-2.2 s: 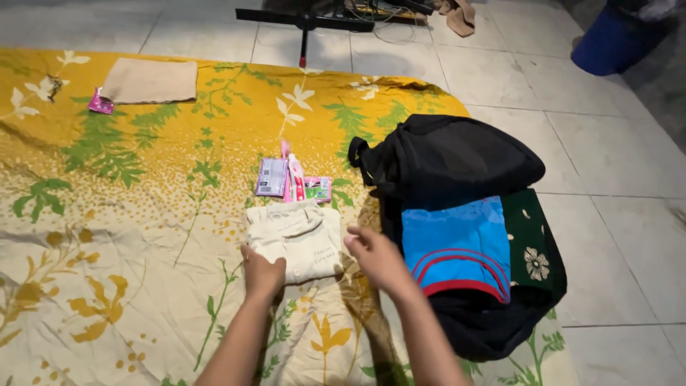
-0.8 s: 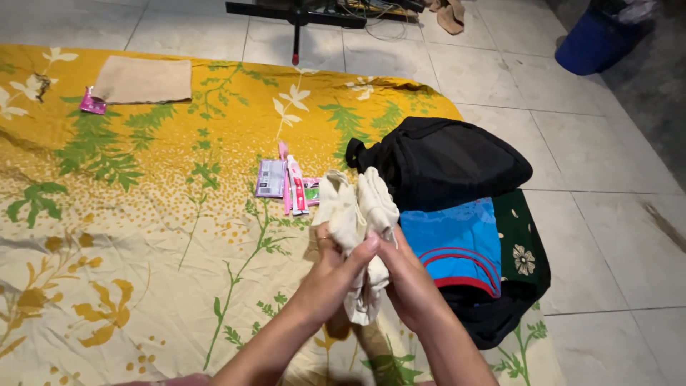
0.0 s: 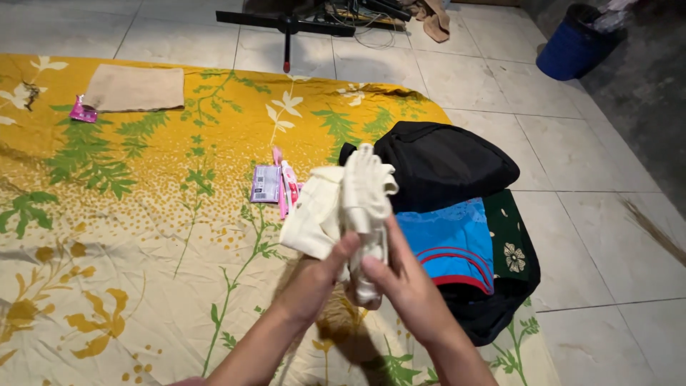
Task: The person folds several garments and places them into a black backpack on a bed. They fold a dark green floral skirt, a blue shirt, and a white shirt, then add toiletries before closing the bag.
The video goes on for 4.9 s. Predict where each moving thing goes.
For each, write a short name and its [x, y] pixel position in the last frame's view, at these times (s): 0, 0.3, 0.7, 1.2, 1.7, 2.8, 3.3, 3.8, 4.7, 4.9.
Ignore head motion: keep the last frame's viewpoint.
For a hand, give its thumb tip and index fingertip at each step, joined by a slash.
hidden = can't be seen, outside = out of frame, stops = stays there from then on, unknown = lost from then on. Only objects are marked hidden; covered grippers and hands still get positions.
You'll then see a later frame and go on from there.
cream white folded garment: [345, 217] [344, 220] [357, 238] [358, 226] [363, 226] [367, 220] [366, 225] [371, 261] [354, 263] [353, 270]
left hand: [339, 229]/[354, 213] [352, 242]/[351, 211] [288, 199]/[345, 193] [364, 241]/[362, 230] [371, 252]/[353, 233] [308, 217]/[331, 203] [410, 282]/[400, 231] [348, 219]/[328, 174] [378, 275]/[381, 221] [377, 271]/[372, 215]
right hand: [370, 256]/[378, 210] [393, 247]/[388, 209] [387, 245]/[407, 212] [372, 250]/[392, 239] [383, 244]/[388, 238] [421, 223]/[393, 211] [408, 238]/[389, 231] [411, 249]/[373, 232] [387, 252]/[358, 239] [386, 251]/[356, 242]

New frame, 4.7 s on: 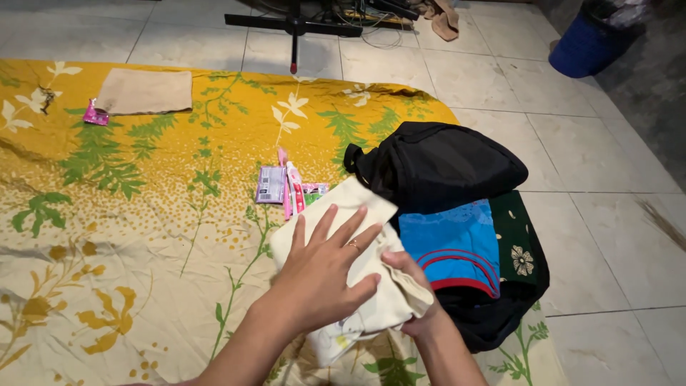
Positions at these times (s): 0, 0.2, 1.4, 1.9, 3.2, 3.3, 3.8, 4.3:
cream white folded garment: [354, 266] [353, 273] [350, 212] [342, 209] [342, 207] [348, 209] [342, 211] [337, 226]
left hand: [376, 278]/[381, 223] [376, 273]/[372, 217] [333, 217]/[330, 197] [339, 218]/[332, 194] [341, 221]/[326, 197] [347, 224]/[329, 200] [343, 227]/[328, 204] [307, 199]/[335, 205]
right hand: [388, 254]/[359, 241] [386, 254]/[357, 244] [445, 209]/[435, 225] [403, 233]/[395, 218] [402, 228]/[388, 232] [403, 223]/[380, 221] [398, 232]/[389, 237] [326, 302]/[361, 210]

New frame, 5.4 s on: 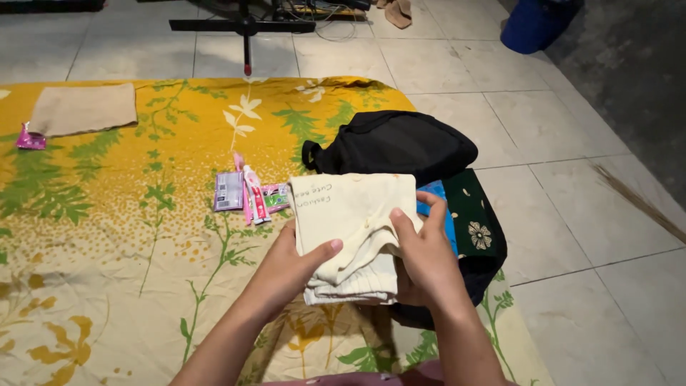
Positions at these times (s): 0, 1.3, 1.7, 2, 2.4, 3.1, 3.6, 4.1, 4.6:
cream white folded garment: [354, 234] [476, 209] [460, 212] [476, 210] [474, 209] [481, 204] [481, 210] stops
black backpack: [413, 198] [413, 198] [413, 198] [413, 198] [413, 198] [415, 203] [424, 205] [433, 211] [428, 211]
blue shirt with red trim: [437, 209] [437, 209] [437, 209] [437, 209] [437, 209] [437, 209] [437, 209] [454, 247] [441, 242]
left hand: [338, 242]/[322, 217] [412, 258]/[398, 224] [413, 258]/[400, 223] [413, 258]/[400, 223] [406, 190]/[413, 171] [382, 144]/[344, 131] [454, 171]/[449, 154] [437, 236]/[452, 220] [436, 171]/[440, 156]
right hand: [395, 211]/[414, 197] [514, 208]/[518, 184] [490, 204]/[501, 188] [428, 194]/[477, 180] [443, 204]/[478, 181] [459, 196]/[473, 178] [445, 207]/[442, 189] [456, 210]/[460, 188] [437, 210]/[439, 209]

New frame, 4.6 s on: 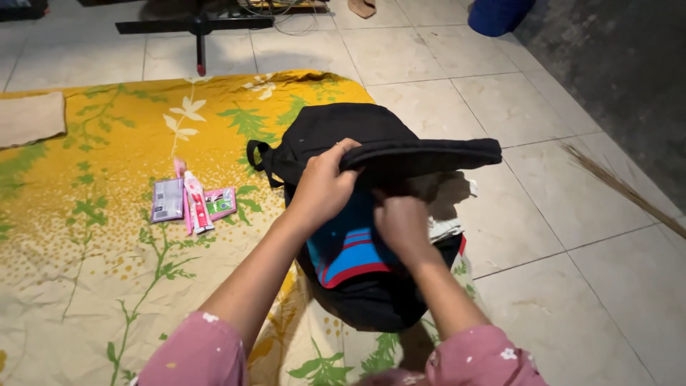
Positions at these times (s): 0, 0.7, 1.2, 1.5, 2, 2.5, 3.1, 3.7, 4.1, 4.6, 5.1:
cream white folded garment: [442, 209] [442, 209] [442, 209] [442, 209] [442, 209] [442, 209] [442, 209] [442, 209] [442, 209] [421, 202] [425, 196]
blue shirt with red trim: [348, 249] [339, 241] [331, 233] [329, 222] [329, 212] [324, 215] [320, 195] [324, 201] [334, 210] [338, 202] [338, 202]
left hand: [356, 168]/[360, 151] [309, 121]/[292, 116] [314, 185]/[309, 134] [306, 167]/[303, 140] [301, 160]/[300, 139] [298, 160]/[298, 142] [293, 155]/[294, 135] [293, 158]/[295, 140] [294, 191]/[301, 169] [301, 190]/[298, 171] [359, 172]/[356, 139]
right hand: [380, 208]/[384, 206] [343, 204]/[353, 196] [344, 196]/[349, 182] [333, 186]/[338, 178] [320, 196]/[330, 169] [333, 184]/[341, 171] [320, 173]/[324, 163] [298, 202]/[317, 172] [309, 197]/[313, 171] [397, 180]/[426, 157] [422, 186]/[445, 170]

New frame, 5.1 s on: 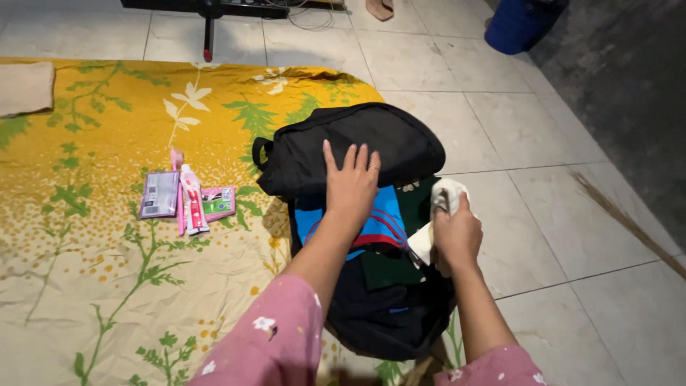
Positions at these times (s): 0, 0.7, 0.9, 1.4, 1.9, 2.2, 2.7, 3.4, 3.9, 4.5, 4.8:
cream white folded garment: [442, 220] [408, 179] [405, 179] [425, 194] [429, 188] [434, 199] [412, 199] [416, 207] [416, 207] hidden hidden
black backpack: [367, 220] [369, 224] [371, 225] [374, 213] [375, 214] [375, 221] [371, 216] [367, 215] [374, 230] [378, 227] [380, 225]
left hand: [374, 187]/[374, 151] [359, 131]/[360, 117] [361, 123]/[361, 102] [388, 153]/[396, 135] [400, 182]/[395, 156] [387, 226]/[389, 178] [362, 215]/[372, 185] [294, 179]/[274, 163] [354, 242]/[360, 233] [311, 278]/[318, 263] [321, 244]/[299, 245]
right hand: [438, 209]/[465, 193] [375, 199]/[405, 164] [367, 211]/[386, 167] [381, 168]/[397, 162] [377, 166]/[384, 154] [380, 181]/[373, 185] [417, 199]/[417, 192] [434, 211]/[429, 205] [528, 188]/[533, 174] [370, 237]/[372, 214] [361, 251]/[370, 218]

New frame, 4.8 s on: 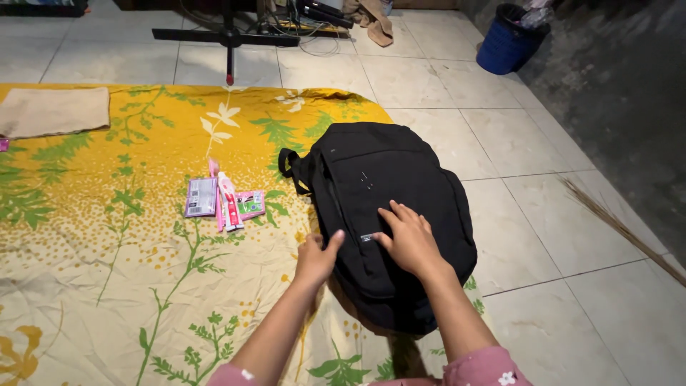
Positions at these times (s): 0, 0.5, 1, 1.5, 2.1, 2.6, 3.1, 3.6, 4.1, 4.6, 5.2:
pink and white toothpaste tube: [228, 202] [228, 202] [228, 202] [228, 202] [228, 202] [228, 202] [234, 185] [239, 214] [214, 204] [222, 213] [254, 217]
left hand: [340, 234]/[319, 236] [348, 251]/[336, 259] [335, 243]/[328, 250] [246, 225]/[236, 220] [254, 219]/[224, 195] [247, 225]/[222, 206] [232, 198]/[224, 198] [255, 231]/[257, 231] [196, 201]/[223, 203] [219, 204]/[226, 203] [253, 208]/[256, 211]
right hand: [376, 236]/[383, 209] [379, 226]/[380, 208] [367, 240]/[383, 202] [342, 265]/[376, 208] [341, 264]/[379, 212] [339, 261]/[378, 211] [339, 260]/[376, 211] [342, 263]/[378, 212] [345, 263]/[382, 213] [341, 236]/[373, 195] [310, 198]/[319, 183]

